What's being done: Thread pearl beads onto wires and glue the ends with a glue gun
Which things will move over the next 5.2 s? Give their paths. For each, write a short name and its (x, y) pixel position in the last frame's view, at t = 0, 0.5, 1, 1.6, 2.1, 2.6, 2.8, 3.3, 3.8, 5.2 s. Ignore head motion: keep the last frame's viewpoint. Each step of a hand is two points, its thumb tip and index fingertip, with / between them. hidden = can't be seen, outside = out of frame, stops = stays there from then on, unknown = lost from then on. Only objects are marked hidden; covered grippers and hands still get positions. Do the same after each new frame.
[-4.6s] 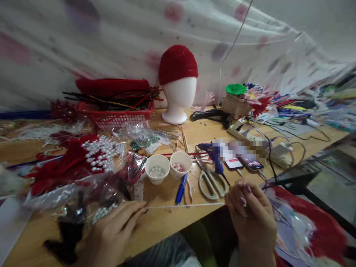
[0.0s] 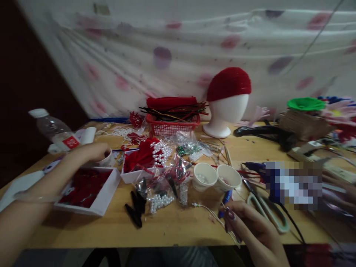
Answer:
white beaded string: (212, 214) (235, 231) (215, 213) (206, 208) (204, 206) (206, 206) (206, 205) (205, 206) (207, 207) (198, 207)
left hand: (114, 163)/(113, 159) (107, 155)/(105, 160) (169, 196)/(161, 192) (190, 212)/(193, 215) (195, 213)/(196, 216) (200, 219)/(201, 226) (199, 218)/(198, 221) (192, 215)/(187, 215) (192, 216)/(189, 216) (191, 217)/(201, 217)
right hand: (228, 210)/(221, 213) (262, 218)/(254, 216) (232, 222)/(222, 227) (198, 231)/(195, 241) (198, 227)/(202, 247) (202, 230)/(204, 247) (200, 226)/(195, 234) (198, 226)/(188, 224) (201, 225)/(193, 226) (205, 212)/(199, 228)

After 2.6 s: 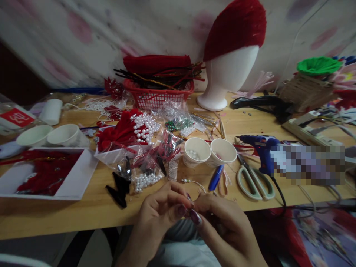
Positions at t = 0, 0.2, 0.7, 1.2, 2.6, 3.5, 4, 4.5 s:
white beaded string: (197, 185) (197, 185) (195, 185) (197, 186) (187, 186) (191, 185) (189, 187) (186, 192)
left hand: (189, 204)/(190, 208) (187, 202)/(186, 203) (179, 198)/(173, 196) (180, 197)/(177, 197) (179, 197)/(190, 198) (182, 195)/(188, 205) (190, 193)/(183, 199) (188, 193)/(179, 199)
right hand: (191, 212)/(193, 227) (189, 207)/(183, 215) (187, 206)/(175, 206) (190, 205)/(181, 207) (195, 191)/(188, 206) (188, 195)/(187, 208) (195, 194)/(189, 205) (192, 195)/(189, 208)

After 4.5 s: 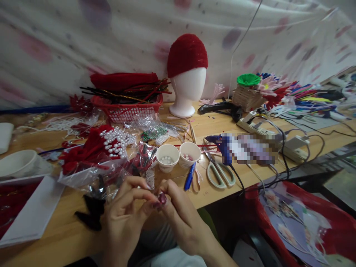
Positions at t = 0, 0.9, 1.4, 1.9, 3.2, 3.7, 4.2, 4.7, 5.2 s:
white beaded string: (156, 194) (133, 188) (137, 190) (150, 188) hidden (145, 189) (150, 187) stops
right hand: (158, 196)/(160, 208) (194, 174)/(192, 184) (188, 183)/(186, 185) (188, 181)/(182, 181) unknown

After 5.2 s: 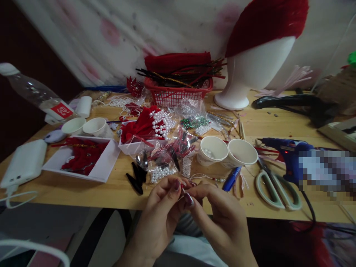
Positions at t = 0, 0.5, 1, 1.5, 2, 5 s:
white beaded string: (200, 177) (199, 177) (199, 177) (202, 176) (203, 176) (201, 194)
left hand: (185, 182)/(183, 184) (181, 182)/(180, 186) (181, 186)/(183, 192) (193, 196)/(194, 212) (199, 191)/(196, 211) (186, 211)/(192, 202)
right hand: (186, 196)/(185, 204) (189, 196)/(181, 196) (189, 199)/(182, 199) (200, 195)/(194, 209) (201, 198)/(199, 213) (199, 217)/(197, 225)

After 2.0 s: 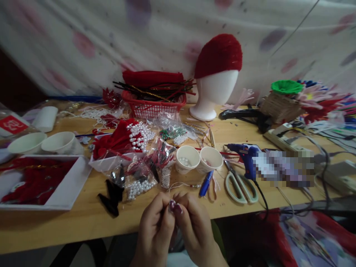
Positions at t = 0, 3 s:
white beaded string: (179, 185) (176, 203)
left hand: (174, 199)/(174, 221) (160, 223)/(167, 212)
right hand: (177, 207)/(176, 223) (173, 226)/(173, 235)

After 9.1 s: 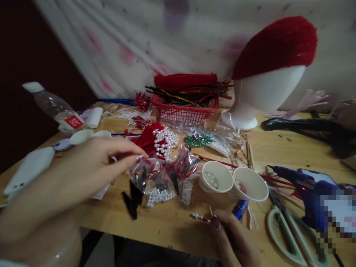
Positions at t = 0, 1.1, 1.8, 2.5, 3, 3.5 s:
white beaded string: (204, 219) (213, 225) (214, 227) (218, 238) (222, 245) (219, 244)
clear bag of white pearls: hidden (165, 200) (170, 207) (175, 203) stops
right hand: (212, 221)/(206, 220) (177, 232)/(164, 216) (172, 239)/(161, 226) (190, 243)/(180, 244) outside/(180, 263) outside

